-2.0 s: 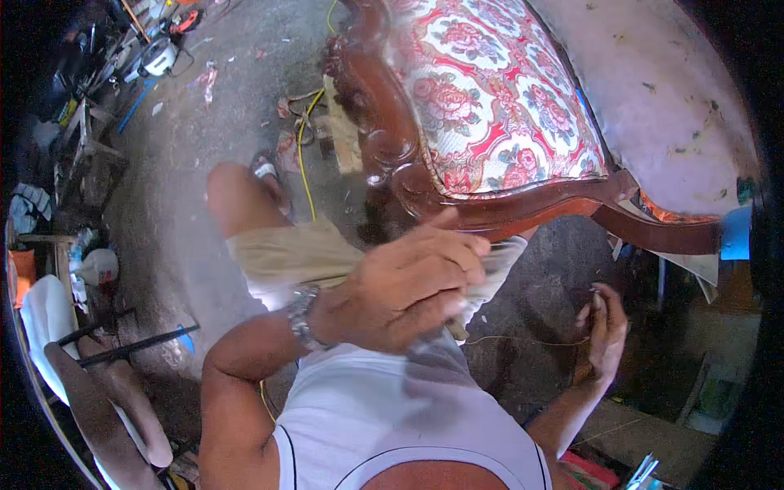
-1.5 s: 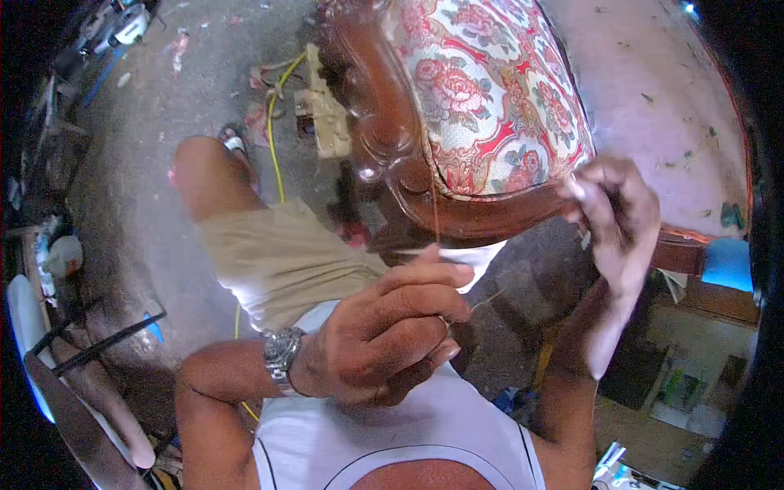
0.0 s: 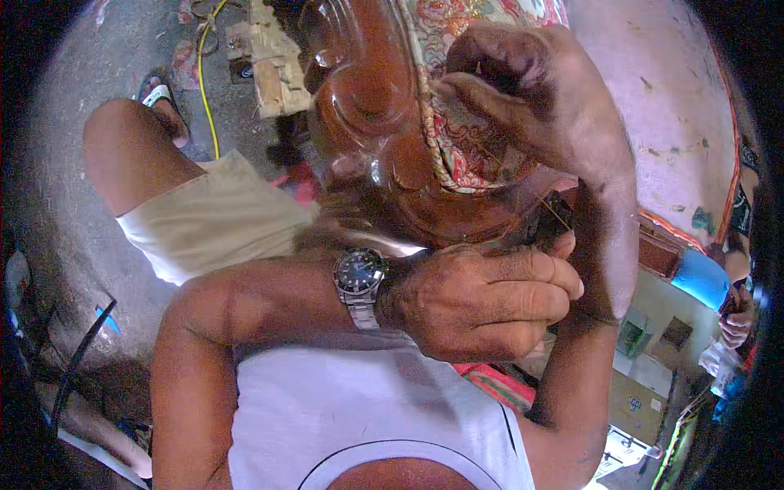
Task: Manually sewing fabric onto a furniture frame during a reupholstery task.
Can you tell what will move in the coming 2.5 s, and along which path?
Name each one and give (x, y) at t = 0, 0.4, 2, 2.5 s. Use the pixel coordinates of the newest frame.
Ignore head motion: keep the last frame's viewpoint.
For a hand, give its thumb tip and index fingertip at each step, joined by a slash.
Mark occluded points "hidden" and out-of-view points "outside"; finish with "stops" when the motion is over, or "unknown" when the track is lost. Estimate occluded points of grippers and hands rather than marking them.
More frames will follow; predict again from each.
small metal sewing needle: (439, 81) (477, 67) hidden hidden
left hand: (508, 354)/(527, 340) (505, 327)/(529, 324) unknown
right hand: (452, 82)/(466, 79) (460, 80)/(480, 78) (447, 153)/(457, 123) (496, 233)/(482, 194)

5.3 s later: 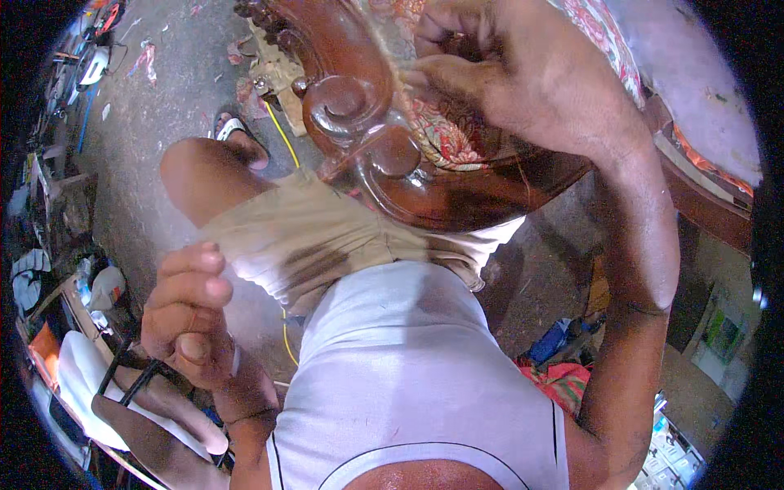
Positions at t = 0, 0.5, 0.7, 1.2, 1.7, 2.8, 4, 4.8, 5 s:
orange sewing thread: (306, 181) (309, 180) (315, 176) (316, 175) (313, 172) (324, 168) stops
left hand: (192, 360)/(214, 317) (180, 347)/(205, 309) (177, 339)/(204, 302) (172, 330)/(195, 292) (163, 318)/(184, 290) (166, 292)/(194, 271) (165, 281)/(192, 260) (171, 272)/(191, 254) (155, 268)/(177, 249)
right hand: (443, 71)/(437, 53) (438, 67)/(455, 58) (443, 76)/(467, 81) (443, 72)/(477, 86) (497, 75)/(506, 96) (444, 81)/(453, 62) (425, 74)/(444, 54) (455, 80)/(474, 81) (430, 71)/(421, 50)

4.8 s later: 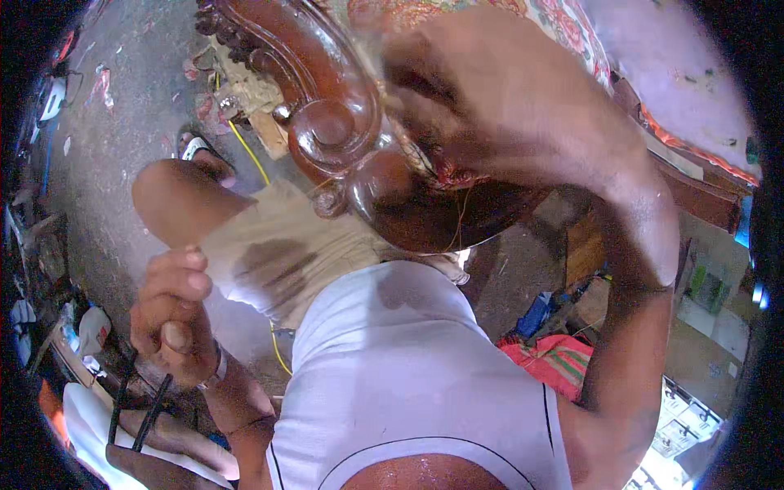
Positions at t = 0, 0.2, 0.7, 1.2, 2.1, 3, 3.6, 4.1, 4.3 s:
orange sewing thread: (312, 194) (307, 190) (229, 222) (130, 314) (126, 326) (123, 301) (241, 225) (236, 206) (235, 205)
left hand: (173, 333)/(187, 307) (154, 330)/(170, 303) (63, 391)/(71, 382) unknown
right hand: (437, 101)/(452, 96) (420, 103)/(404, 75) (431, 94)/(414, 65) (428, 103)/(444, 89) (414, 98)/(429, 77) (420, 89)/(424, 88) (432, 87)/(420, 56) (410, 51)/(409, 41) (395, 72)/(404, 74)

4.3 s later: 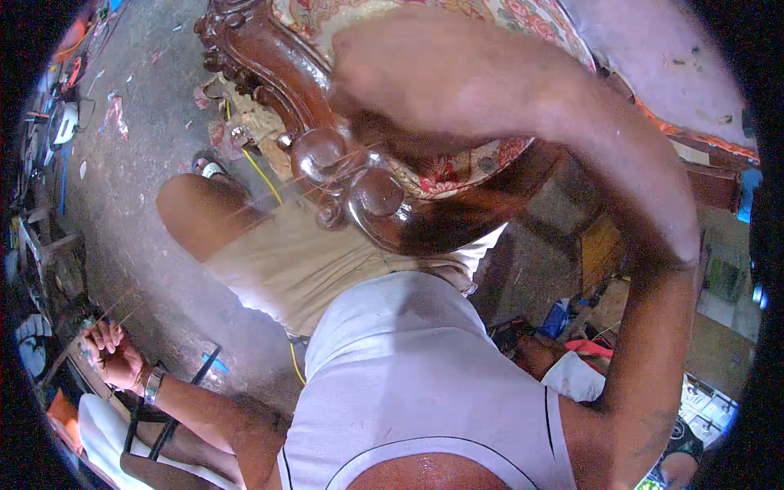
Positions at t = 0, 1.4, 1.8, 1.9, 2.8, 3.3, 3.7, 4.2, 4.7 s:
orange sewing thread: (251, 227) (114, 397) (640, 312) (593, 328) (441, 195) (322, 273) (185, 361) (204, 410) (190, 398)
small metal sewing needle: hidden hidden hidden hidden (632, 232) (617, 136) (390, 107) (381, 119) (381, 118)
left hand: (91, 346)/(93, 341) (84, 430)/(63, 403) (537, 287)/(568, 264) (514, 306)/(544, 280) (533, 358)/(497, 365) (300, 451)/(274, 365) (153, 366)/(165, 374) (207, 460)/(186, 435) (211, 445)/(191, 429)
right hand: (375, 100)/(385, 99) (469, 240)/(455, 223) unknown

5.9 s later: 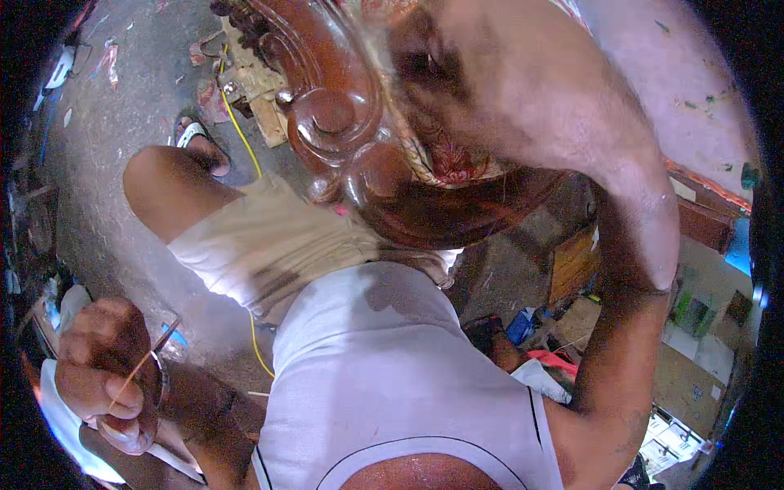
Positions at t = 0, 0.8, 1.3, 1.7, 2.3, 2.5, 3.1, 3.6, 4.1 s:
orange sewing thread: (135, 371) (135, 368) (133, 371) (132, 370) (132, 364) (132, 364) (135, 365) (265, 255) (126, 328)
small metal sewing needle: (428, 61) (423, 94) (401, 71) (421, 80) (443, 96) (439, 94) (429, 96) (420, 98) hidden
left hand: (140, 414)/(130, 395) (132, 411)/(124, 389) (133, 417)/(122, 393) (130, 424)/(123, 399) (124, 421)/(120, 402) (128, 415)/(121, 399) (138, 398)/(121, 380) (143, 376)/(138, 346) (115, 381)/(109, 357)
right hand: (478, 74)/(479, 91) (441, 108)/(452, 88) (433, 89)/(436, 61) (442, 100)/(453, 87) (439, 113)/(447, 93) (444, 106)/(444, 85) (427, 87)/(437, 71) (478, 118)/(452, 85) (457, 115)/(428, 76)

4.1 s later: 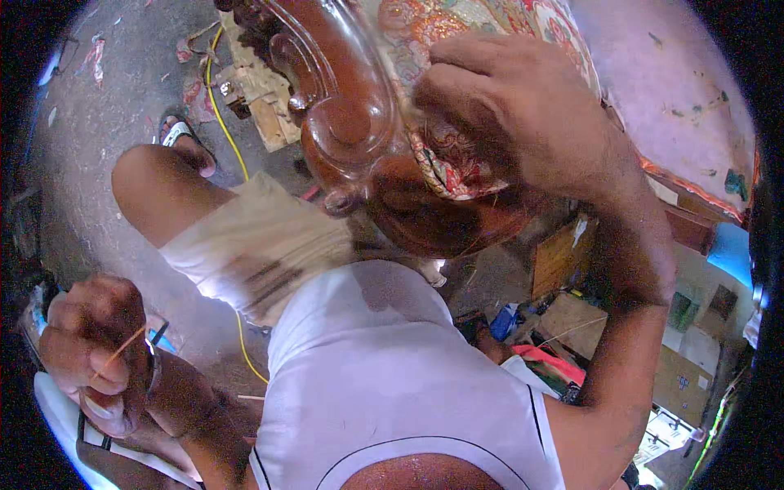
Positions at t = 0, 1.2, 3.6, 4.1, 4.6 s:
orange sewing thread: (129, 343) (125, 336) hidden hidden (555, 339)
right hand: (468, 127)/(442, 88) (456, 116)/(462, 86) (622, 316)/(564, 283) unknown

